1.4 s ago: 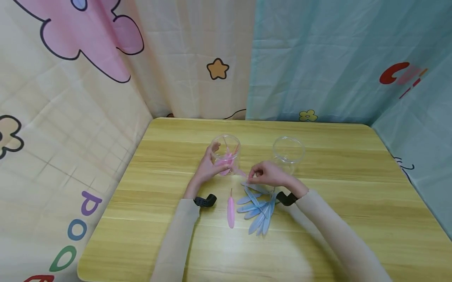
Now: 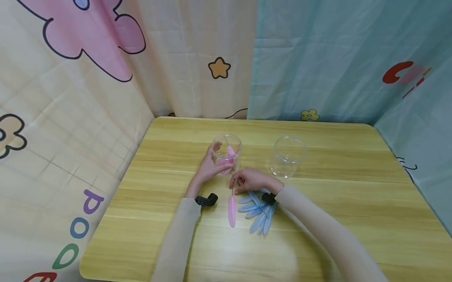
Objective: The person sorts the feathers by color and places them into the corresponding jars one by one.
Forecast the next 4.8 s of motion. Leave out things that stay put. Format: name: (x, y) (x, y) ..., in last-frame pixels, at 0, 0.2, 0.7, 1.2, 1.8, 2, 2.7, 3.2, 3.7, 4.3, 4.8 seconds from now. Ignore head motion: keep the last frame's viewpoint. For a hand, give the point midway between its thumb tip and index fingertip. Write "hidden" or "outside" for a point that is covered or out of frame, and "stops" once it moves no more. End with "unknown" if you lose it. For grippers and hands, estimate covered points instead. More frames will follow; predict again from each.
pink feather: (232, 210) (233, 211) (232, 209) (229, 202) (232, 150) (231, 147) (226, 150) stops
right hand: (232, 192) (234, 194) (239, 199) (242, 196) (249, 158) (247, 154) (259, 137) (300, 133) (295, 152) (289, 156) (288, 155)

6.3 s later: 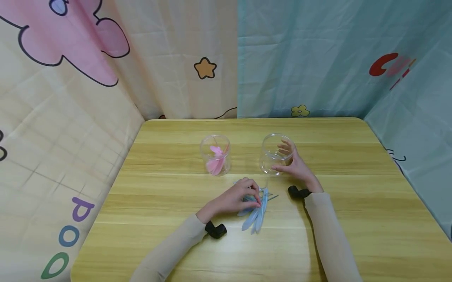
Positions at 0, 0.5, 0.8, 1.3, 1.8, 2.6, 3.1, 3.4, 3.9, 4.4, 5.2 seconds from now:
light blue feather: (250, 198) (267, 144) (275, 133) (270, 160) stops
light blue feather: (249, 220) (249, 220) (249, 220) (249, 220) (249, 220) (247, 211) (269, 148) (277, 130) (272, 155) stops
light blue feather: hidden hidden hidden hidden hidden (253, 212) (253, 212) (253, 212) (253, 212) (253, 212) (258, 199)
left hand: (259, 206) (273, 134) (278, 122) (265, 145) (266, 199) (263, 191) (277, 132) (282, 108) (276, 123) (268, 171) (266, 181)

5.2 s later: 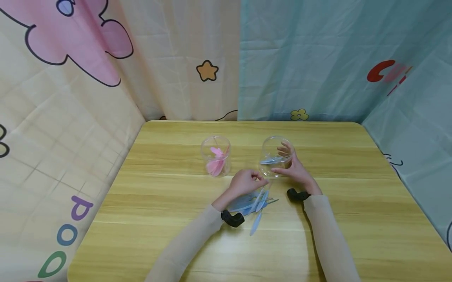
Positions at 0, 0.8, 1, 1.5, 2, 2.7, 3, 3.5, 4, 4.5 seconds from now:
light blue feather: (257, 201) (274, 139) (274, 148) (268, 158) (268, 158) hidden hidden hidden hidden hidden
light blue feather: (240, 208) (240, 208) (240, 208) (244, 208) (247, 207) (266, 171) (276, 141) (272, 162) stops
left hand: (265, 183) (268, 122) (272, 129) (268, 168) (267, 203) (275, 152) (275, 121) (273, 136) (262, 162) (270, 189)

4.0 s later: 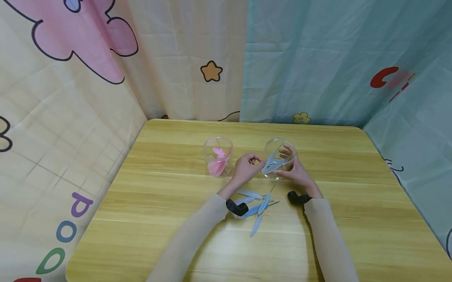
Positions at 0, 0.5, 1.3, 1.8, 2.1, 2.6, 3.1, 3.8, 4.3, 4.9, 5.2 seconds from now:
light blue feather: (265, 203) (265, 203) (258, 206) (266, 185) (276, 144) (275, 158) (275, 158) hidden hidden hidden hidden
light blue feather: (251, 194) (251, 194) (251, 194) (251, 194) (251, 194) (251, 194) (251, 194) (251, 195) (251, 195) (269, 153) (276, 138)
left hand: (264, 163) (271, 191) (270, 196) (276, 167) (275, 126) (282, 134) (270, 160) (262, 204) (263, 200) (273, 145) (279, 128)

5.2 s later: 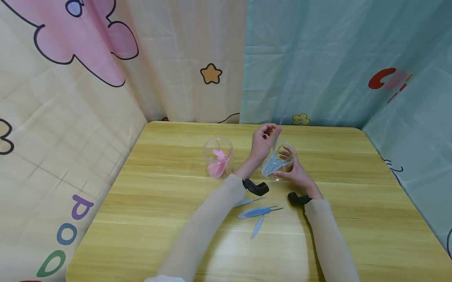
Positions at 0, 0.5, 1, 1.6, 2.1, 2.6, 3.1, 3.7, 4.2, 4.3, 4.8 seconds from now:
light blue feather: (275, 139) (273, 159) (273, 159) hidden hidden hidden hidden hidden hidden hidden hidden
light blue feather: (244, 202) (244, 202) (244, 202) (243, 200) (247, 189) (270, 146) (272, 162) hidden hidden hidden hidden
left hand: (279, 129) (273, 142) (263, 173) (257, 199) (265, 180) (275, 128) (280, 135) (272, 177) (273, 214) (272, 214) (270, 206)

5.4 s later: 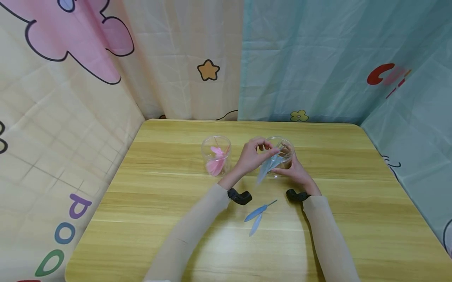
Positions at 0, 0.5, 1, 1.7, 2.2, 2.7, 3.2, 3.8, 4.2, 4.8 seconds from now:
light blue feather: (265, 170) (274, 138) (272, 158) hidden hidden hidden hidden hidden hidden hidden
darker blue feather: (257, 211) (257, 211) (257, 211) (257, 211) (257, 211) (255, 208) (265, 172) (277, 144) (272, 161) (272, 161)
left hand: (275, 151) (277, 123) (279, 134) (277, 181) (273, 208) (270, 207) (277, 163) (283, 132) (275, 139) (266, 205)

